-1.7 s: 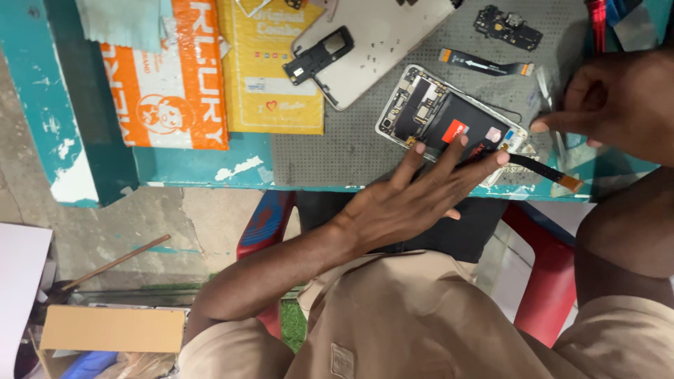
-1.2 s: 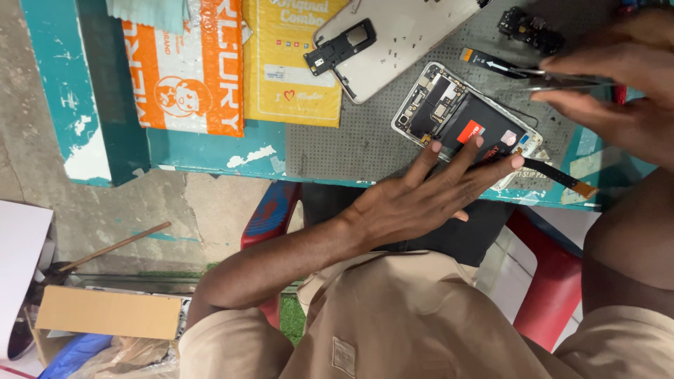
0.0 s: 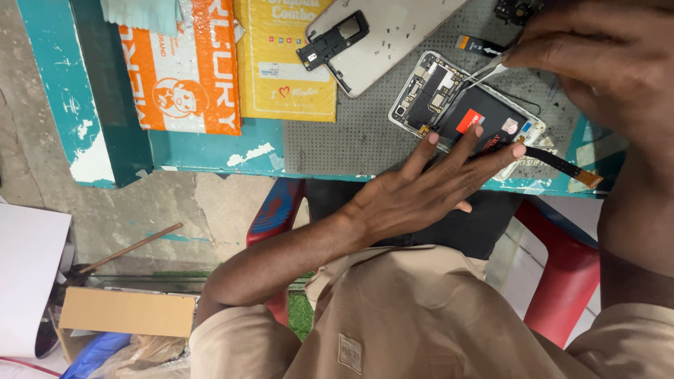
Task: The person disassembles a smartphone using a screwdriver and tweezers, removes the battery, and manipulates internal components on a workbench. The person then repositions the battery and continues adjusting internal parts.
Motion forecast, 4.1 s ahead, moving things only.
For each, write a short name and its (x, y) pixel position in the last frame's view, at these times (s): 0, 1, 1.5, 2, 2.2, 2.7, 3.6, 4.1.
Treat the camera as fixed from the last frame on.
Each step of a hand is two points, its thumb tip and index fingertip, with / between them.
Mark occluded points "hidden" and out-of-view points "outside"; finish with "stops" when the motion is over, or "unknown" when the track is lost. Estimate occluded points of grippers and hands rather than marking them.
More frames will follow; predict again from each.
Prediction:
black flex cable with orange connector: (561, 165) (561, 165) (561, 165) (561, 165) (561, 165) (484, 122) (488, 120) (488, 119)
left hand: (459, 206)/(485, 156) (458, 210)/(491, 159) (455, 206)/(486, 158) (456, 206)/(481, 157) (456, 205)/(482, 156) (467, 212)/(449, 167) (459, 185)/(419, 159) (462, 183)/(422, 158)
right hand: (536, 53)/(514, 49) (532, 60)/(522, 59) (515, 62)/(522, 70) (522, 65)/(519, 62) (528, 88)/(519, 63) (536, 91)/(516, 69) (520, 79)/(514, 68) (521, 83)/(513, 66)

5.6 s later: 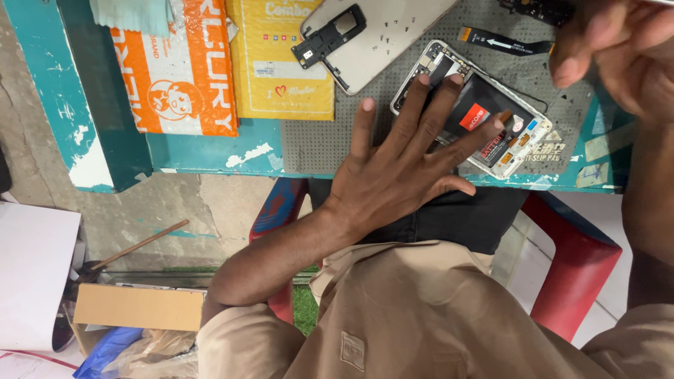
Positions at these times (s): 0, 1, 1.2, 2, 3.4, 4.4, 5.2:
metal tweezers: (648, 3) (544, 28) (584, 52) (578, 104) (571, 107) (570, 109) (577, 94)
black flex cable with orange connector: (499, 128) (521, 159) (522, 169) (510, 170) stops
left hand: (468, 197)/(494, 127) (476, 226)/(510, 168) (478, 230)/(524, 184) (479, 226)/(515, 174) (481, 225)/(518, 174) (480, 225)/(518, 175) (475, 197)/(522, 170)
right hand: (642, 28)/(589, 52) (567, 39)/(550, 28) (511, 79)/(500, 49) (541, 137)/(511, 104) (543, 132)/(512, 95) (531, 131)/(507, 98) (543, 118)/(530, 87)

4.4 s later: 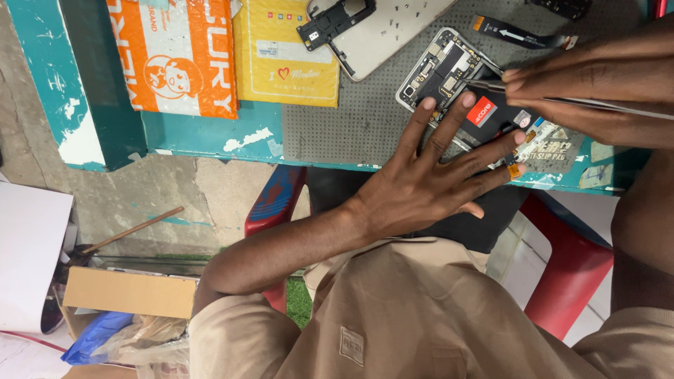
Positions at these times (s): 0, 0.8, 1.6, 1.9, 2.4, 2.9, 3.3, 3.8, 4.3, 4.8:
metal tweezers: (574, 100) (580, 87) (580, 84) (575, 87) (577, 82) (576, 81) (576, 78) (572, 79) stops
left hand: (477, 219)/(518, 168) (473, 190)/(522, 163) (471, 199)/(546, 155) (472, 198)/(550, 155) unknown
right hand: (533, 123)/(510, 88) (545, 110)/(534, 78) (538, 109)/(524, 74) (532, 115)/(508, 72) (524, 106)/(511, 66) (531, 108)/(515, 67) (520, 99)/(514, 66) (523, 106)/(507, 68) (523, 104)/(512, 68) (520, 102)/(512, 69)

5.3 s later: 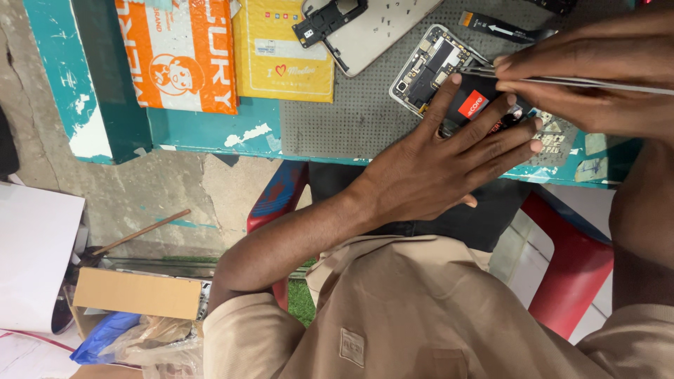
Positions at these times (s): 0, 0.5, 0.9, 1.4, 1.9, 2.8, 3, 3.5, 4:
metal tweezers: (569, 81) (565, 83) (574, 81) (586, 51) (592, 25) (520, 22) stops
left hand: (470, 209)/(534, 144) (471, 210)/(534, 146) (472, 208)/(534, 145) (471, 210)/(533, 146) (476, 200)/(526, 154) (489, 195)/(530, 157) (489, 195)/(531, 158) (483, 198)/(529, 157) (482, 201)/(531, 156)
right hand: (512, 103)/(500, 69) (520, 113)/(499, 71) (528, 111)/(504, 70) (542, 83)/(536, 81) (553, 66)/(567, 65) (528, 93)/(484, 76) (515, 101)/(472, 82) (505, 90)/(475, 80) (509, 81)/(478, 72)

